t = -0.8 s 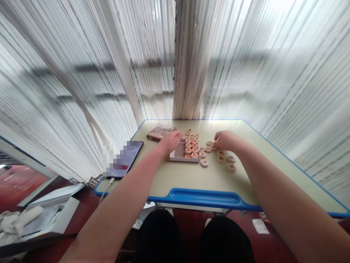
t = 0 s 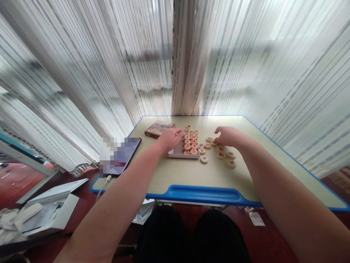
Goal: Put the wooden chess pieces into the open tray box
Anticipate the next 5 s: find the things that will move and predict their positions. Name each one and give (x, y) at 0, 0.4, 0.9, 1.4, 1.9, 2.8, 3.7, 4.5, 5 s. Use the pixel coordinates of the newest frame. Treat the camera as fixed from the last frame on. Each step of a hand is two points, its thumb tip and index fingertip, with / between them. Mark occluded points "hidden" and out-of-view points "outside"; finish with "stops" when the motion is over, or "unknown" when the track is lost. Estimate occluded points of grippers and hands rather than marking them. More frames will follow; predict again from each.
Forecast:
round wooden chess piece with red character: (220, 145) (221, 146) (194, 144) (186, 149) stops
left hand: (183, 133)/(184, 135) (184, 135)/(185, 134) (185, 136)/(185, 133) (185, 136)/(185, 133) (186, 136)/(185, 135) (184, 147)/(187, 135) stops
right hand: (217, 141)/(216, 135) (221, 143)/(215, 141) (194, 147)/(192, 140) (190, 153)/(186, 151) (191, 153)/(185, 155) (198, 150)/(196, 155) (198, 149)/(194, 151) stops

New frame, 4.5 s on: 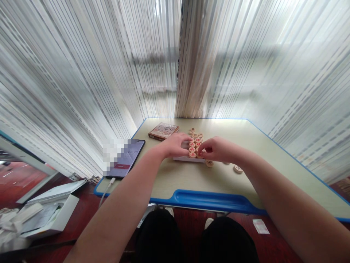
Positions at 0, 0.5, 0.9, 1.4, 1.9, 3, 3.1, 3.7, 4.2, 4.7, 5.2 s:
left hand: (189, 153)/(193, 141) (190, 151)/(193, 141) (190, 147)/(191, 143) (190, 147)/(191, 142) (189, 144)/(191, 144) (187, 142)/(190, 142) (186, 142)/(190, 143) (184, 138)/(188, 139) (180, 137)/(184, 136) (177, 138)/(182, 136) (177, 138)/(183, 138)
right hand: (204, 153)/(200, 154) (203, 151)/(198, 152) (206, 148)/(200, 151) (206, 147)/(200, 151) (206, 145)/(200, 145) (205, 142)/(198, 140) (205, 142)/(198, 140) (223, 138)/(222, 139) (224, 142)/(224, 142) (227, 144)/(227, 144) (230, 154)/(234, 156)

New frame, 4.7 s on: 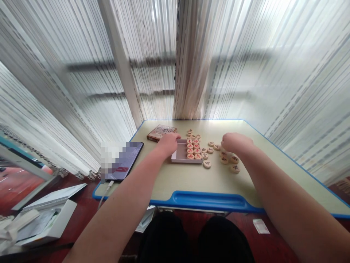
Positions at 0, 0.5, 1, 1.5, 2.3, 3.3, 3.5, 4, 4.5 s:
open white tray box: (187, 152) (187, 152) (188, 154) (189, 155) (191, 158) (191, 158) (192, 159) stops
round wooden chess piece with dark character: (198, 137) (198, 137) (198, 137) (198, 137) (198, 137) (201, 137) (204, 136) (193, 138) (175, 138)
left hand: (175, 140)/(181, 139) (175, 141)/(181, 140) (174, 142)/(181, 141) (175, 143)/(181, 142) (181, 143)/(184, 144) (186, 142)/(187, 139) (186, 143)/(186, 146) (194, 144)/(194, 133) (181, 141)/(179, 139)
right hand: (224, 145)/(224, 145) (227, 155)/(231, 158) (219, 159)/(222, 155) (207, 151)/(202, 149) (202, 141)/(200, 139) (202, 136)/(204, 135) (204, 135)/(206, 136) (194, 138)/(196, 139) (197, 136)/(196, 141)

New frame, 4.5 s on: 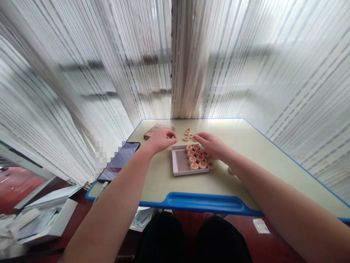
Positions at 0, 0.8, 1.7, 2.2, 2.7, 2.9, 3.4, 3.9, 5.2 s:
round wooden chess piece with dark character: (172, 137) (176, 150) stops
left hand: (178, 140)/(176, 138) (177, 154)/(176, 148) (178, 153)/(179, 152) (179, 144)/(175, 147) (179, 149)/(178, 148) (178, 150)/(180, 150) (179, 150)/(179, 151) (179, 150)/(179, 151) (175, 142)/(175, 146)
right hand: (194, 136)/(193, 140) (192, 139)/(192, 144) (191, 141)/(192, 145) (192, 143)/(192, 146) (193, 143)/(194, 146) (193, 142)/(195, 146) (188, 143)/(186, 143) (191, 140)/(190, 144) (201, 137)/(201, 135)

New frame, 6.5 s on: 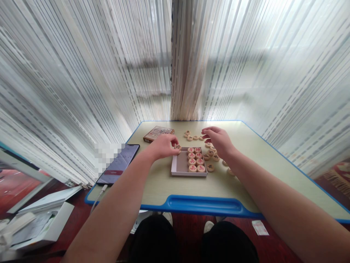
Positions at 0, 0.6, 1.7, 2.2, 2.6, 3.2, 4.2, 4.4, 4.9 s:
round wooden chess piece with dark character: (188, 131) (188, 131) (188, 131) (188, 131) (188, 131) (188, 131) (192, 132) (194, 129) (199, 135)
left hand: (178, 149)/(177, 146) (180, 152)/(177, 149) (180, 151)/(177, 150) (180, 152)/(179, 149) (180, 153)/(181, 151) (180, 153)/(184, 145) (174, 139)/(177, 137) (174, 139)/(177, 138) (180, 139)/(178, 138)
right hand: (203, 131)/(201, 131) (203, 131)/(201, 132) (202, 132)/(200, 132) (202, 132)/(200, 132) (202, 133)/(199, 133) (201, 133)/(200, 133) (192, 133)/(191, 132) (192, 131)/(192, 127) (196, 136)/(199, 132)

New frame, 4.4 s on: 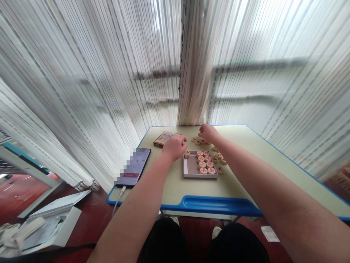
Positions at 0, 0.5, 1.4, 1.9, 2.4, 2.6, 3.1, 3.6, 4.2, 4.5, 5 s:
round wooden chess piece with dark character: (200, 134) (208, 139) (200, 148) (189, 150) (187, 159) stops
left hand: (183, 144)/(186, 142) (189, 144)/(188, 143) (200, 153)/(198, 146) (193, 155)/(190, 150) (188, 163)/(186, 159) (189, 163)/(185, 161) (190, 165)/(190, 164) (191, 161)/(185, 162) (190, 161)/(186, 162) (189, 156)/(185, 156) (187, 152)/(186, 153)
right hand: (199, 135)/(198, 132) (205, 141)/(207, 136) (201, 150)/(203, 147) (215, 129)/(207, 137) (228, 124)/(221, 132) (227, 123)/(220, 133) (229, 124)/(223, 132) (228, 125)/(225, 132) (229, 127)/(228, 132) stops

